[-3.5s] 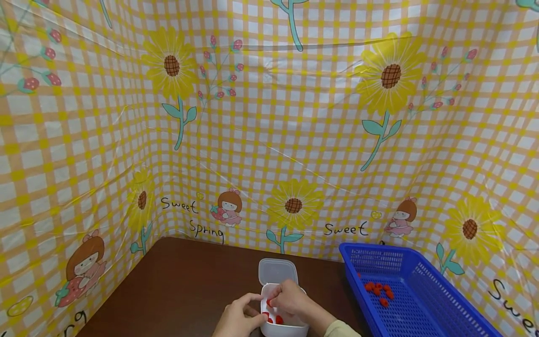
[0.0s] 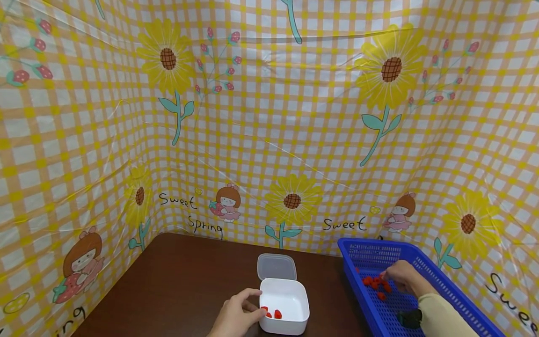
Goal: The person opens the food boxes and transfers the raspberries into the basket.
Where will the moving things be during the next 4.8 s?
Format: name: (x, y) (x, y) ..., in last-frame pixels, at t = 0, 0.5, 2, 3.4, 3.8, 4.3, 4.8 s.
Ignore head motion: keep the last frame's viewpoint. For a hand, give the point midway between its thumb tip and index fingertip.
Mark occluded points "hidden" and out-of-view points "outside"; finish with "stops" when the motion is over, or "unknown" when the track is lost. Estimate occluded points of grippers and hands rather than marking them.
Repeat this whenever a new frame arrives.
right hand: (395, 276) (392, 272) (321, 263) (295, 302) (298, 309) (291, 311) (290, 311)

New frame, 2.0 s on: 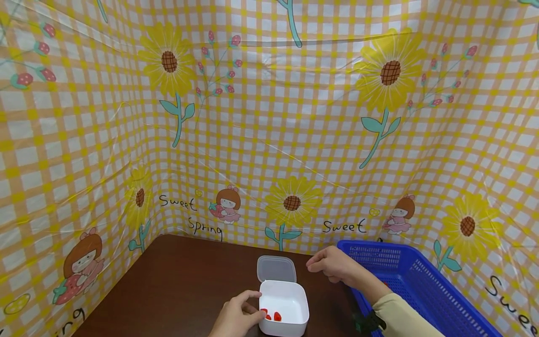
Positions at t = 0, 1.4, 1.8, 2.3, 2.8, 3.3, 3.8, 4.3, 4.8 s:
small red raspberry: (269, 317) (269, 317) (269, 317) hidden hidden hidden (265, 307) stops
small red raspberry: (264, 312) (264, 312) (264, 312) (264, 312) (264, 312) (264, 306) (263, 300) stops
right hand: (321, 265) (294, 304) (298, 311) (291, 313) (290, 313) (289, 315) (287, 311) (284, 308) (283, 307)

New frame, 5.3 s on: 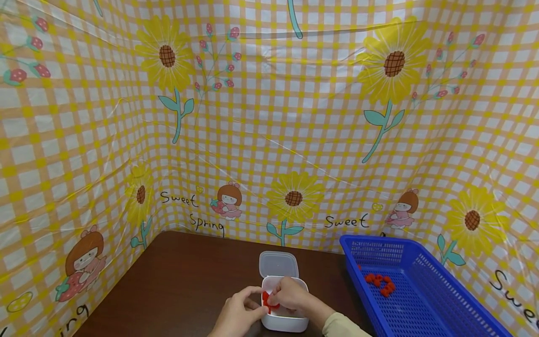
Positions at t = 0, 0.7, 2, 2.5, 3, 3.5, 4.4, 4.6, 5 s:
small red raspberry: (268, 303) (269, 293) (320, 257) (346, 255) (366, 263) (377, 274) hidden hidden hidden
right hand: (285, 302) (285, 294) (335, 257) (360, 254) (381, 263) (391, 275) (392, 265) (382, 258) (366, 246)

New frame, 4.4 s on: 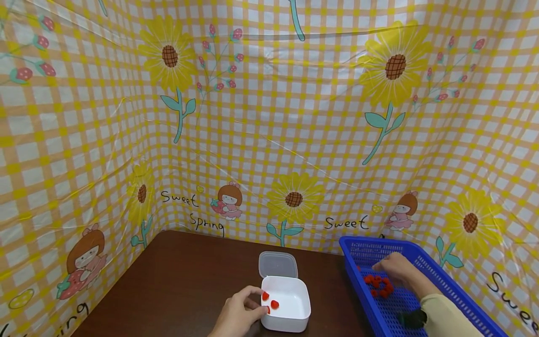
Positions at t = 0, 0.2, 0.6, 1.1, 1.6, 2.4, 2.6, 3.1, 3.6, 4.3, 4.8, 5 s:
right hand: (392, 266) (382, 260) (366, 248) (339, 256) (319, 269) (297, 296) (293, 302) (291, 308) unknown

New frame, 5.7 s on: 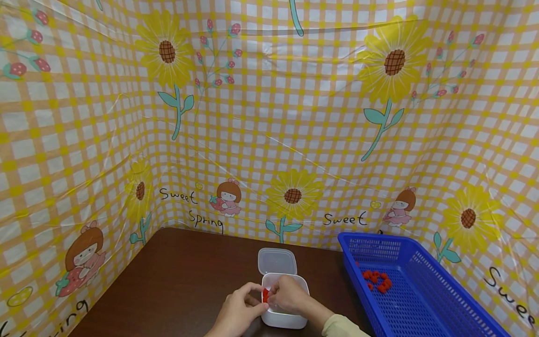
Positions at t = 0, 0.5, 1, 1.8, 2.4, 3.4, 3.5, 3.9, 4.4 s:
small red raspberry: (265, 299) (266, 299) (267, 295) (292, 265) (323, 249) (365, 254) (365, 257) (369, 266) hidden
right hand: (283, 299) (283, 297) (284, 294) (309, 265) (338, 250) (380, 253) (382, 256) (386, 266) (389, 266)

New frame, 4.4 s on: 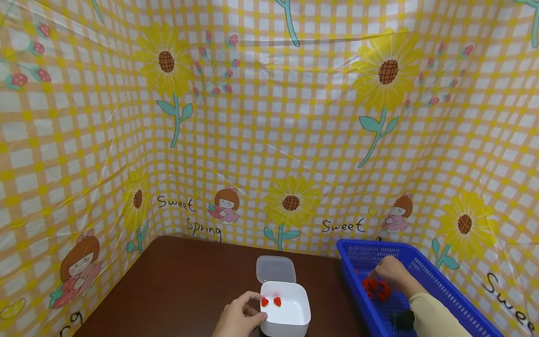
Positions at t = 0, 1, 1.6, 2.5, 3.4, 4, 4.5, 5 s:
right hand: (388, 272) (347, 254) (318, 262) (291, 282) (280, 299) stops

